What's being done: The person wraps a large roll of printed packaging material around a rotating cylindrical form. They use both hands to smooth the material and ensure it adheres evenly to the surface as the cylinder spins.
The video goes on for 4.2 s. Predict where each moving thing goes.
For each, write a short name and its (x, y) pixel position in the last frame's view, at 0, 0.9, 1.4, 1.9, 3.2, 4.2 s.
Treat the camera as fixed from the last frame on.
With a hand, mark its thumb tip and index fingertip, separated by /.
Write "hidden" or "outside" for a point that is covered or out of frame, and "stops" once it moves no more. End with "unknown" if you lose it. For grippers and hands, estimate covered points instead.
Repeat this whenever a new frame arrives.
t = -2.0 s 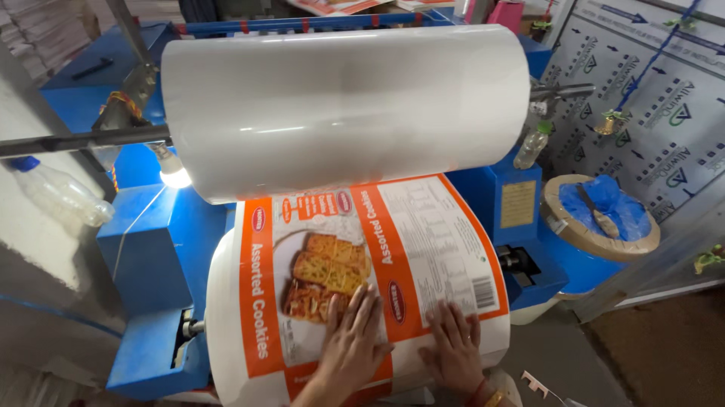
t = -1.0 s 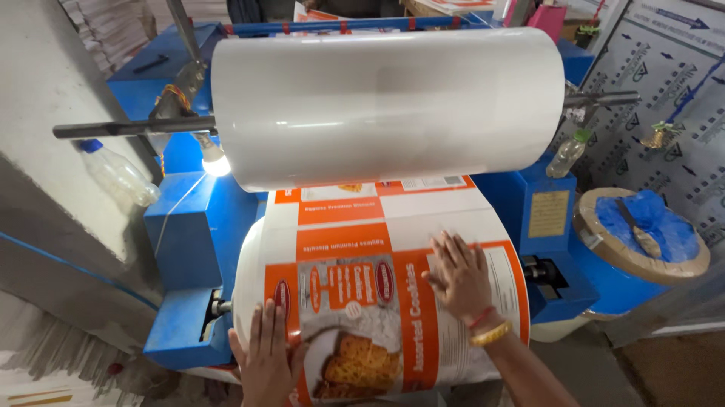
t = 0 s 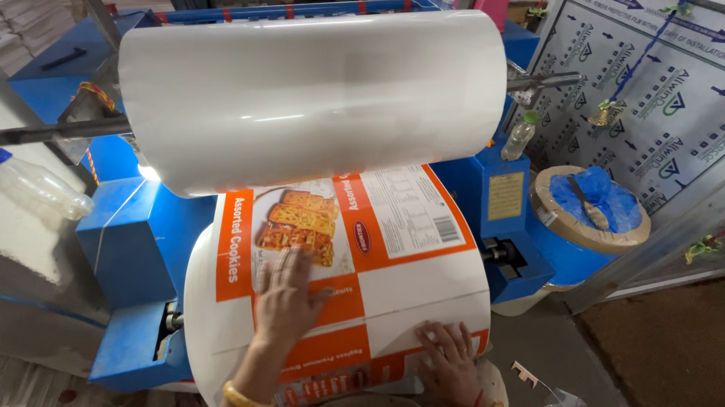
roll of orange-and-white printed cookie packaging: (338, 287) (332, 290) (350, 262) (400, 274) (346, 277) (350, 282)
left hand: (329, 287)/(305, 251) (317, 374)/(298, 341) (335, 313)/(322, 271) unknown
right hand: (419, 359)/(421, 330) (388, 327)/(397, 288) (416, 374)/(415, 345) (377, 324)/(384, 280) (391, 282)/(398, 245) (410, 302)/(409, 267)

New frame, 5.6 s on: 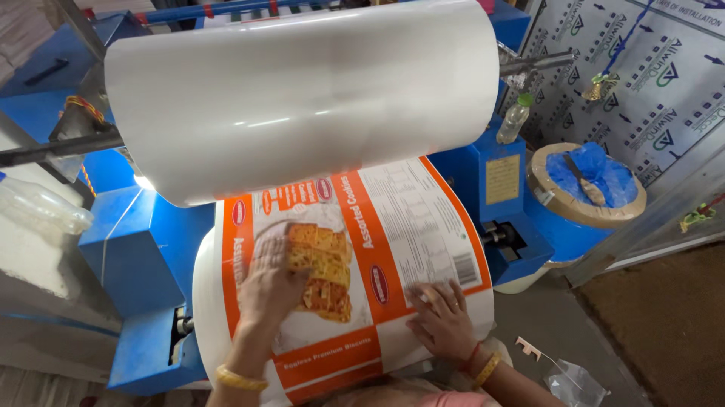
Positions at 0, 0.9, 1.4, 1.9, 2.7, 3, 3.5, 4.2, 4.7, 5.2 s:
roll of orange-and-white printed cookie packaging: (344, 280) (338, 280) (337, 279) (330, 284) (339, 288) (374, 283) (335, 285) (342, 280) (339, 286) (333, 285)
left hand: (309, 267)/(282, 234) (317, 333)/(296, 303) (340, 328)/(326, 289) (345, 334)/(317, 296) (309, 297)/(282, 266) (426, 328)/(423, 287) (248, 286)/(218, 262) (249, 353)/(233, 345) (341, 317)/(321, 283) (332, 269)/(305, 233)
right hand: (409, 322)/(409, 289) (367, 289)/(367, 251) (470, 305)/(483, 273) (403, 299)/(410, 261) (389, 335)/(389, 301) (419, 364)/(417, 341) (405, 325)/(399, 295) (362, 234)/(362, 203) (452, 233)/(462, 206) (467, 267)/(477, 236)

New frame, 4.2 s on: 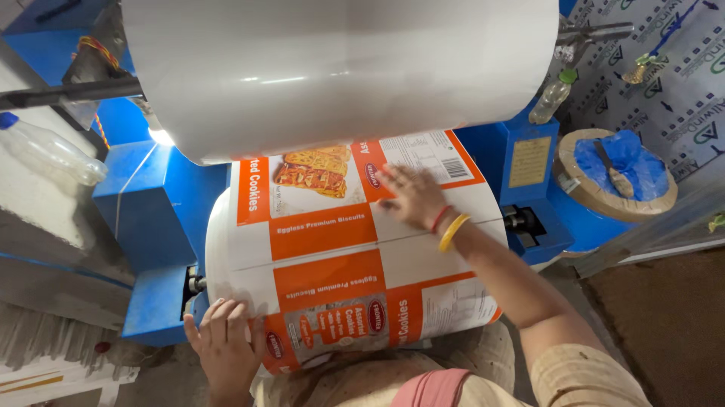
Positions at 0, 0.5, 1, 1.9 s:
left hand: (258, 314)/(243, 304) (353, 288)/(335, 253) (347, 239)/(321, 200) (255, 302)/(221, 281)
right hand: (380, 205)/(382, 173) (475, 213)/(489, 186) (484, 250)/(499, 219) (402, 256)/(411, 214)

